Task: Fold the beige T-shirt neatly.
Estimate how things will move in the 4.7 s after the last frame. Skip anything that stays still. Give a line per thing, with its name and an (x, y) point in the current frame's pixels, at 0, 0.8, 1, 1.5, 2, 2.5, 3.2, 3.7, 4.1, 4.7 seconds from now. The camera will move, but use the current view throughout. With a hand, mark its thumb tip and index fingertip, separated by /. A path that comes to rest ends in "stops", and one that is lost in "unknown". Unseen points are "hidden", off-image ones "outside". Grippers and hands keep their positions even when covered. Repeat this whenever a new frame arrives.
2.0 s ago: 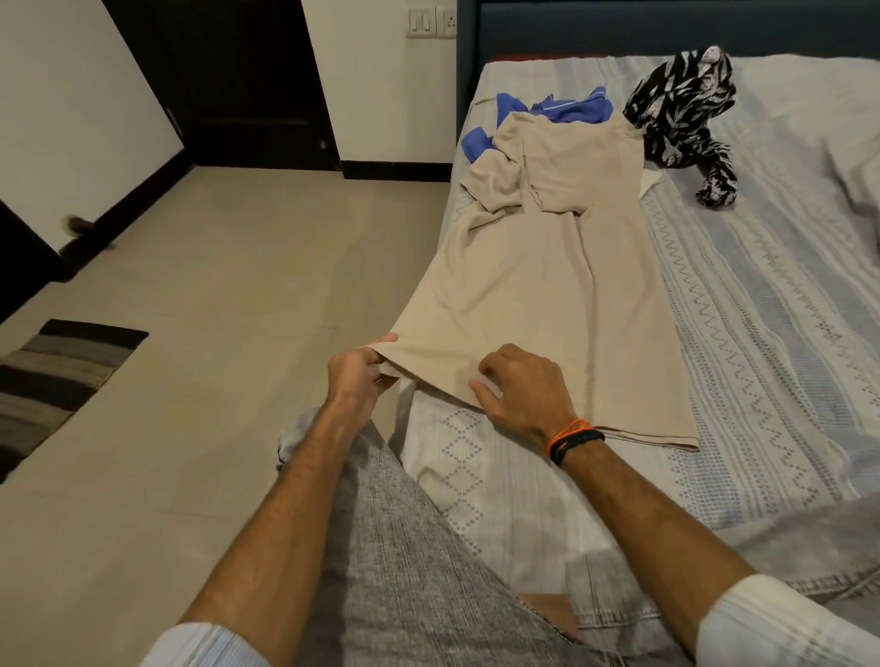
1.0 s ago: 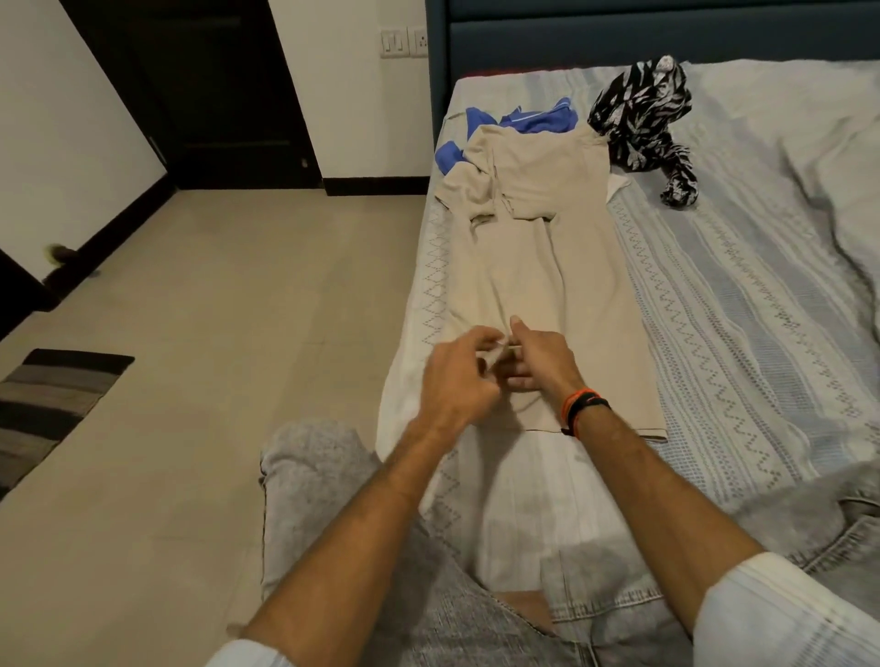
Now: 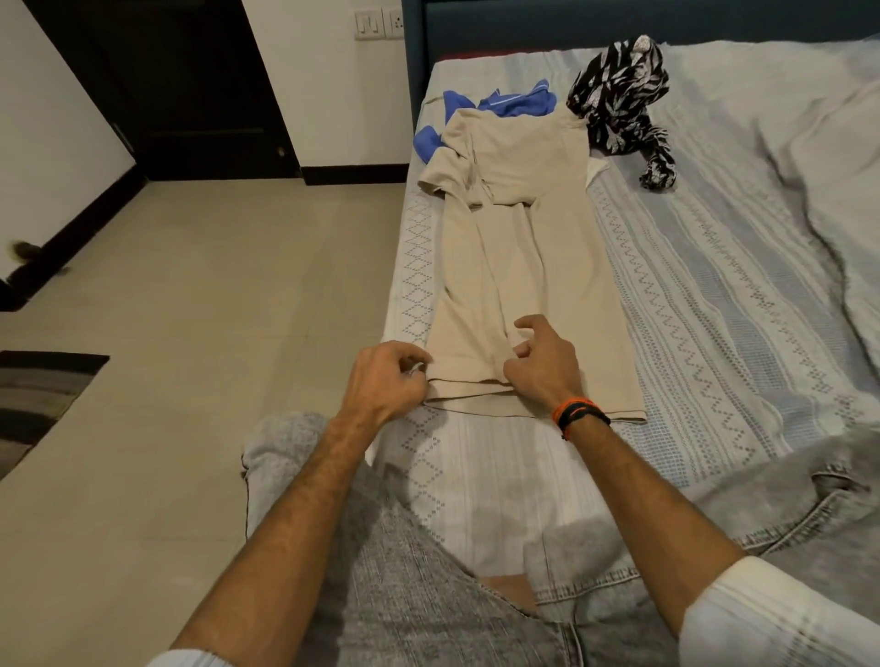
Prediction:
left hand: (423, 370)/(431, 358) (412, 371)/(404, 365) (417, 389)/(407, 364) (419, 383)/(416, 363) (489, 399)/(428, 346) (497, 397)/(414, 327) (394, 354)/(389, 362) (407, 385)/(398, 357) (420, 394)/(423, 375) (446, 370)/(439, 351)
right hand: (511, 366)/(517, 326) (522, 379)/(506, 352) (511, 393)/(496, 357) (507, 380)/(507, 358) (471, 350)/(471, 347) (475, 338)/(460, 321) (362, 317)/(341, 314) (427, 335)/(411, 327) (489, 400)/(494, 393) (464, 378)/(472, 377)

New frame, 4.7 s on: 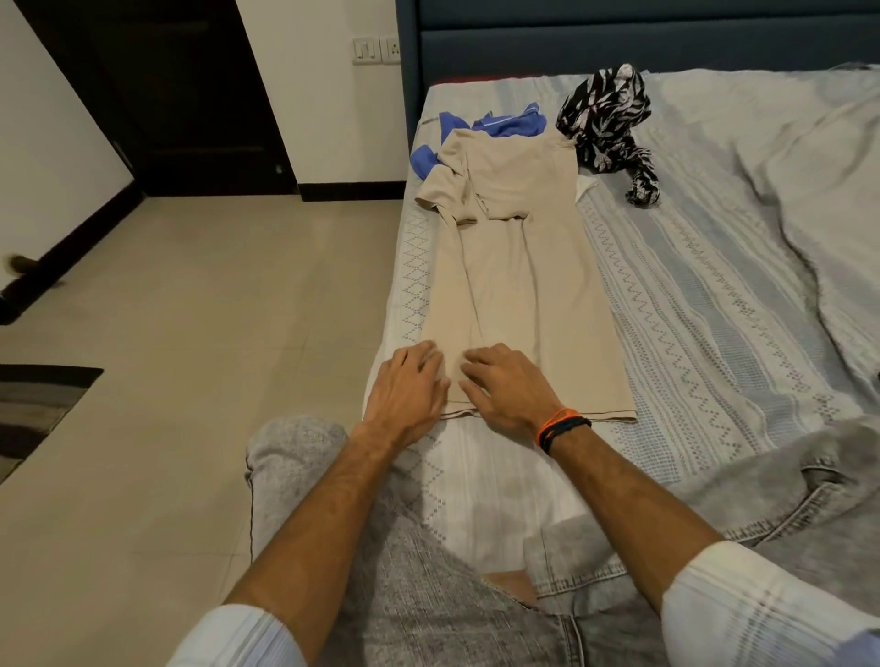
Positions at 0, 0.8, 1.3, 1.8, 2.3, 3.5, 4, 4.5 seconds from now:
beige T-shirt: (517, 272) (511, 258) (515, 254) (517, 259) (513, 254) (512, 257) (519, 255) (522, 265)
left hand: (445, 374)/(438, 357) (438, 243)/(435, 242) (453, 227)/(459, 227) (494, 228)/(505, 231) (461, 257)/(449, 236) (475, 304)/(445, 272) (448, 322)/(432, 306) (468, 341)/(438, 347)
right hand: (463, 382)/(471, 381) (450, 279)/(466, 289) (450, 289)/(466, 288) (470, 296)/(488, 292) (495, 313)/(509, 286) (456, 281)/(464, 260) (475, 357)/(490, 313) (563, 341)/(596, 343)

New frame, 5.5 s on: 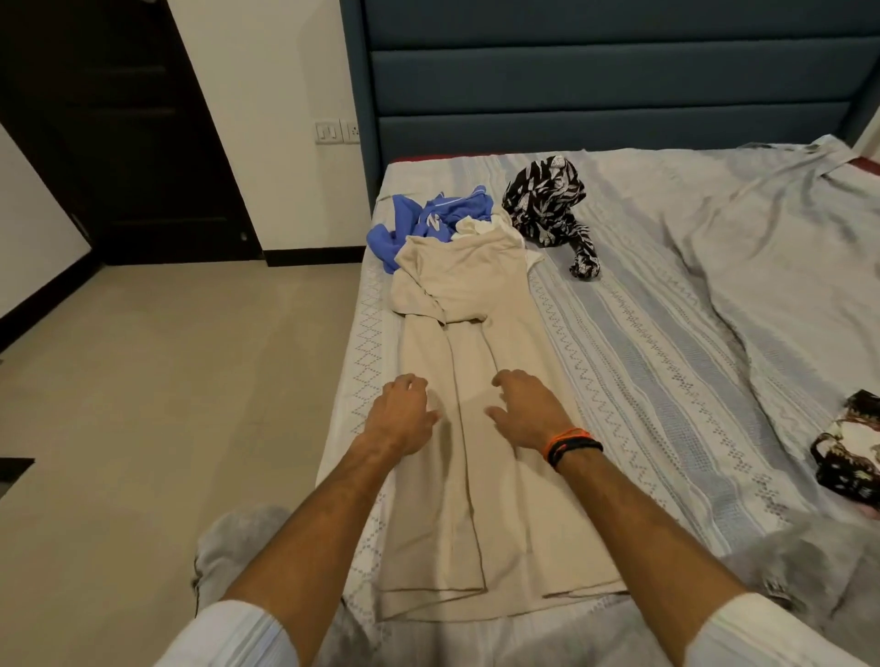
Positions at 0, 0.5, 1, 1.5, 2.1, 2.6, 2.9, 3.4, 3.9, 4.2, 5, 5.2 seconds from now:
beige T-shirt: (478, 392) (469, 365) (464, 340) (468, 338) (473, 334) (471, 328) (470, 324) (473, 335) (479, 350) (476, 359) (477, 365) (478, 373)
left hand: (438, 408)/(420, 379) (408, 308)/(387, 306) (398, 268)/(395, 276) (424, 262)/(423, 260) (432, 290)/(429, 279) (453, 286)/(434, 253) (452, 271)/(433, 246) (455, 276)/(428, 249) (448, 302)/(437, 289) (439, 328)/(434, 312) (454, 345)/(431, 322) (456, 359)/(434, 338)
right hand: (486, 407)/(497, 381) (450, 326)/(457, 319) (404, 311)/(424, 280) (488, 262)/(493, 275) (474, 270)/(478, 250) (450, 279)/(457, 266) (457, 267)/(470, 252) (470, 273)/(492, 249) (487, 300)/(503, 282) (451, 319)/(463, 336) (456, 340)/(467, 320) (481, 343)/(498, 318)

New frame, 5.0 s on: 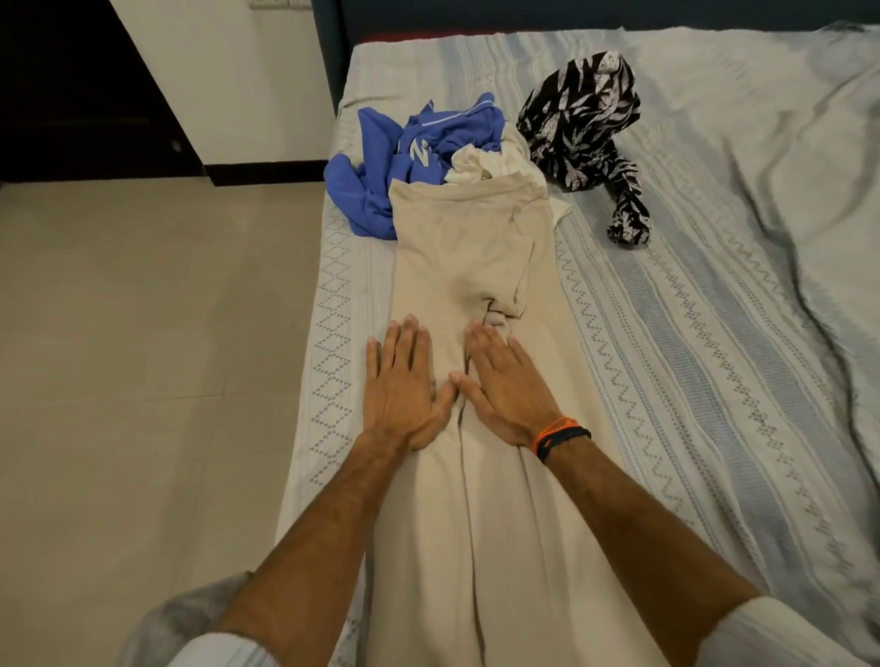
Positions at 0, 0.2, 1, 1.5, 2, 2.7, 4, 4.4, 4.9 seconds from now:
beige T-shirt: (484, 399) (488, 422) (509, 501) (517, 492) (482, 349) (495, 377) (507, 451) stops
left hand: (453, 373)/(419, 327) (458, 408)/(424, 361) (431, 604)/(356, 584) (459, 585)/(437, 581) (351, 372)/(383, 388) (421, 480)/(390, 480) (402, 393)/(389, 407) (402, 406)/(377, 392) (473, 452)/(433, 392)
right hand: (457, 370)/(470, 326) (493, 382)/(517, 335) (605, 573)/(661, 551) (593, 554)/(636, 587) (573, 385)/(570, 389) (589, 444)/(618, 462) (613, 393)/(608, 424) (618, 431)/(629, 395) (563, 438)/(606, 384)

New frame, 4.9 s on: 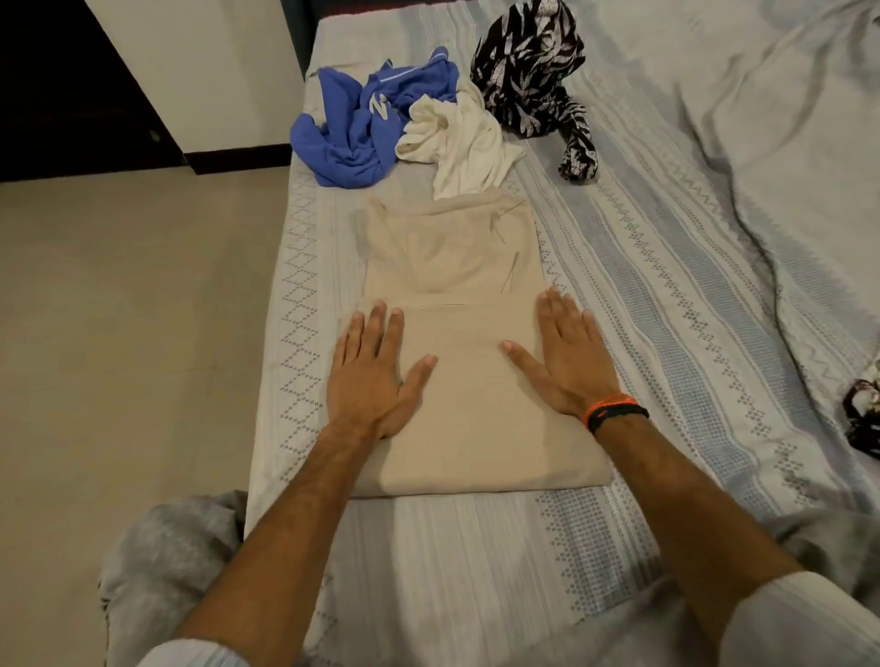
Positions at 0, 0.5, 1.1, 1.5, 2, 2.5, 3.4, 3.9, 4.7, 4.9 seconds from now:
beige T-shirt: (461, 351) (461, 351) (461, 351) (458, 354) (477, 406) (485, 402) (461, 336) stops
left hand: (426, 355)/(391, 309) (421, 421)/(386, 368) (451, 511)/(412, 416) (356, 483)/(397, 421) (313, 536)/(319, 536) (312, 372)/(323, 363) (431, 286)/(415, 274) (442, 330)/(390, 278) (426, 389)/(400, 340) (397, 374)/(356, 342)
right hand: (510, 340)/(552, 296) (488, 416)/(525, 353) (469, 492)/(487, 404) (567, 458)/(532, 403) (677, 480)/(638, 501) (686, 364)/(638, 342) (468, 294)/(478, 261) (477, 328)/(520, 269) (492, 391)/(521, 323) (496, 391)/(526, 327)

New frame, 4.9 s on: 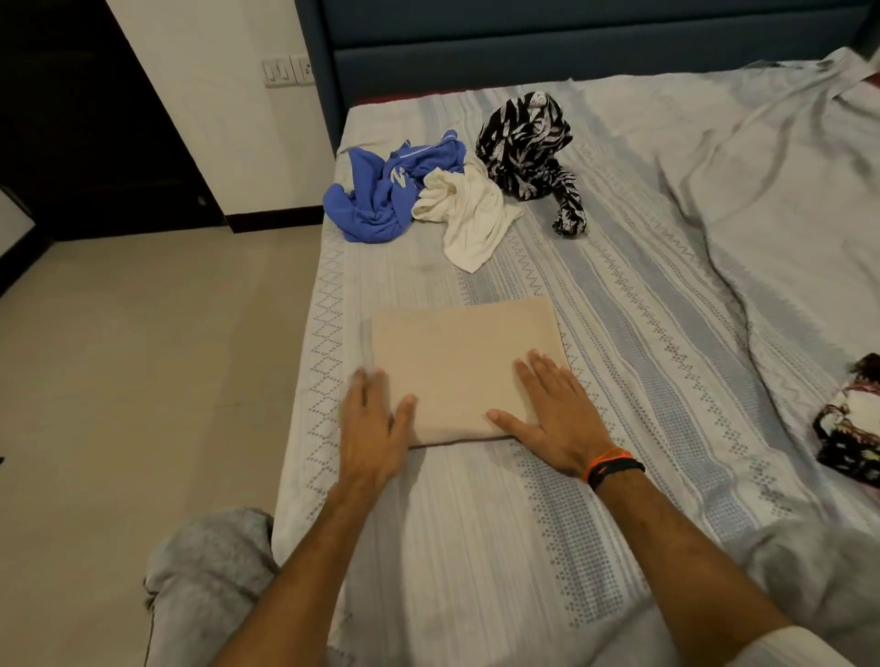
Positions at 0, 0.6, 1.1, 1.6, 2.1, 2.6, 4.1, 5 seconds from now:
beige T-shirt: (465, 371) (474, 369) (430, 288) (471, 410) (463, 413) (465, 415) (461, 415) (764, 353)
left hand: (410, 396)/(376, 370) (370, 387)/(391, 403) (379, 339)/(403, 345) (405, 420)/(387, 420) (385, 406)/(372, 412) (375, 361)/(366, 371) (388, 382)/(372, 413) (688, 267)/(674, 271)
right hand: (495, 410)/(523, 357) (428, 397)/(424, 366) (487, 261)/(496, 253) (563, 402)/(580, 426) (546, 396)/(562, 377) (540, 350)/(547, 360) (515, 370)/(537, 386) outside

